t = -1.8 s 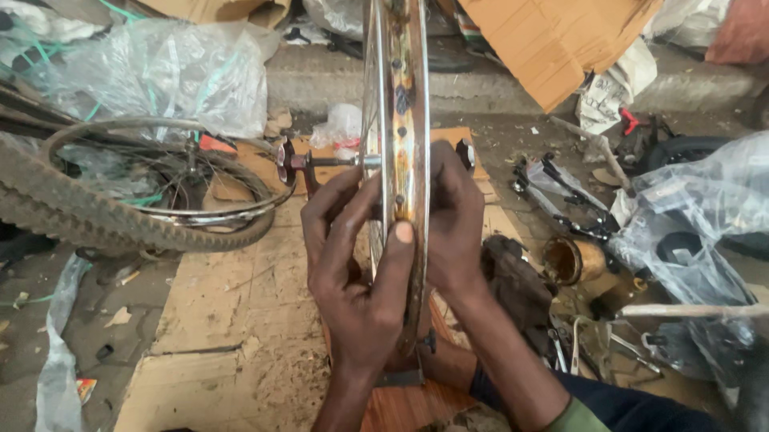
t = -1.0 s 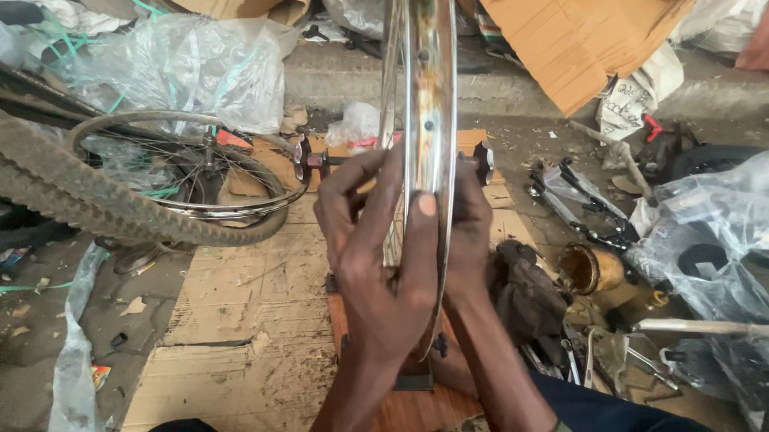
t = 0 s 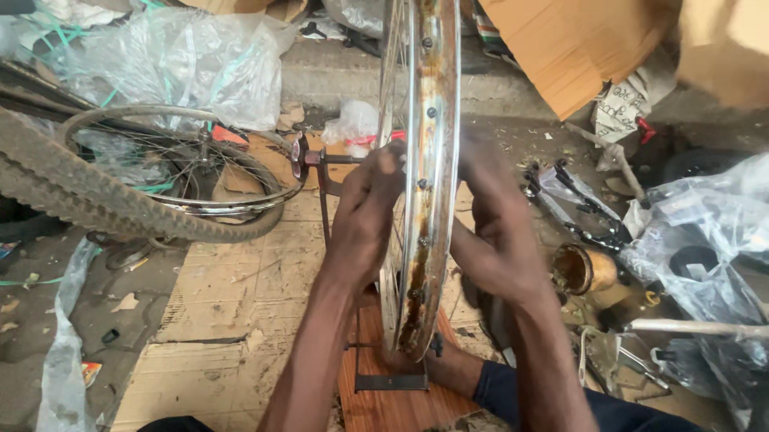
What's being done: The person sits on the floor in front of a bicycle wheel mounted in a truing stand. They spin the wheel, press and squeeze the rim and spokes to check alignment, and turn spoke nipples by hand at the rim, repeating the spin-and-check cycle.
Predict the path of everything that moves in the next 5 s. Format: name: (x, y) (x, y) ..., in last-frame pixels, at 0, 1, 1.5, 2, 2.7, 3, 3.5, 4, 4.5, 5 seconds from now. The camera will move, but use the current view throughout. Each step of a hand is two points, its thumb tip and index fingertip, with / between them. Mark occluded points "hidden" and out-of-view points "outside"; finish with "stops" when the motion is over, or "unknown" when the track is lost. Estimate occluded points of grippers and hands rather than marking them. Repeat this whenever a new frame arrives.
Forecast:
small metal spoke wrench: hidden hidden hidden (459, 134) hidden hidden hidden (401, 163) hidden hidden
left hand: (387, 163)/(416, 172) (349, 243)/(381, 223) (411, 261)/(410, 236) (420, 170)/(393, 129) (417, 173)/(373, 112) (419, 176)/(373, 126) (398, 146)/(427, 180) (379, 151)/(415, 150) (355, 140)/(412, 139) (411, 263)/(392, 218)
right hand: (424, 206)/(414, 158) (408, 189)/(410, 148) (391, 143)/(400, 107) (442, 146)/(471, 108) (413, 154)/(395, 135) (423, 167)/(433, 142) (423, 189)/(419, 145) (398, 184)/(414, 154) (398, 181)/(389, 140) (420, 139)/(418, 126)

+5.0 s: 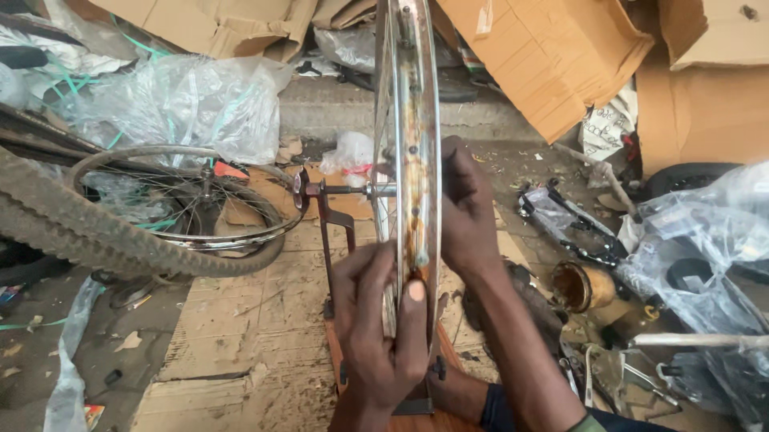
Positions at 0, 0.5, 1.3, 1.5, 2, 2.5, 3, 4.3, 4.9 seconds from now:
small metal spoke wrench: hidden hidden hidden hidden (454, 164) (424, 181) (396, 197) hidden hidden
left hand: (409, 289)/(390, 246) (413, 221)/(392, 171) (381, 175)/(424, 176) (392, 160)/(432, 190) (410, 311)/(395, 252) (415, 245)/(361, 184) (369, 198)/(407, 171) (424, 232)/(396, 171) (418, 229)/(380, 166)
right hand: (412, 171)/(410, 159) (406, 207)/(400, 203) (418, 204)/(419, 183) (415, 214)/(425, 211) (436, 186)/(454, 168) (416, 181)/(399, 166) (394, 209)/(413, 169) (408, 202)/(404, 180) (413, 189)/(426, 164)

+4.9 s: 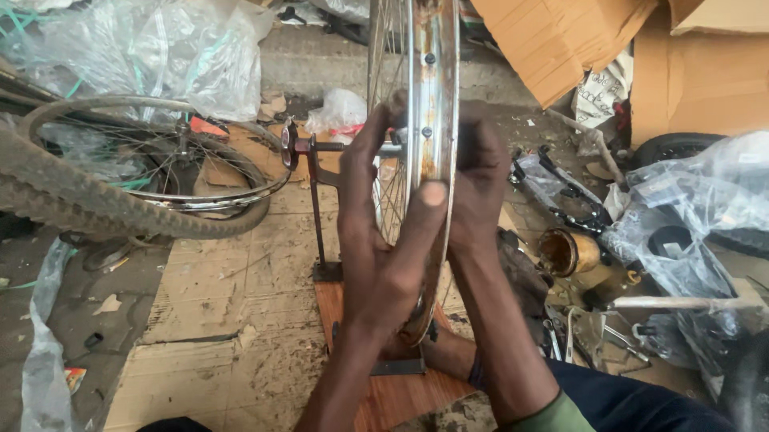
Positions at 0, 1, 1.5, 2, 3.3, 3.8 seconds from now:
rusty chrome bicycle wheel: (421, 154) hidden hidden (430, 269) (430, 211) (430, 211)
dark dirty rag: (524, 278) (524, 278) (524, 278) (501, 276) (499, 322) (465, 382)

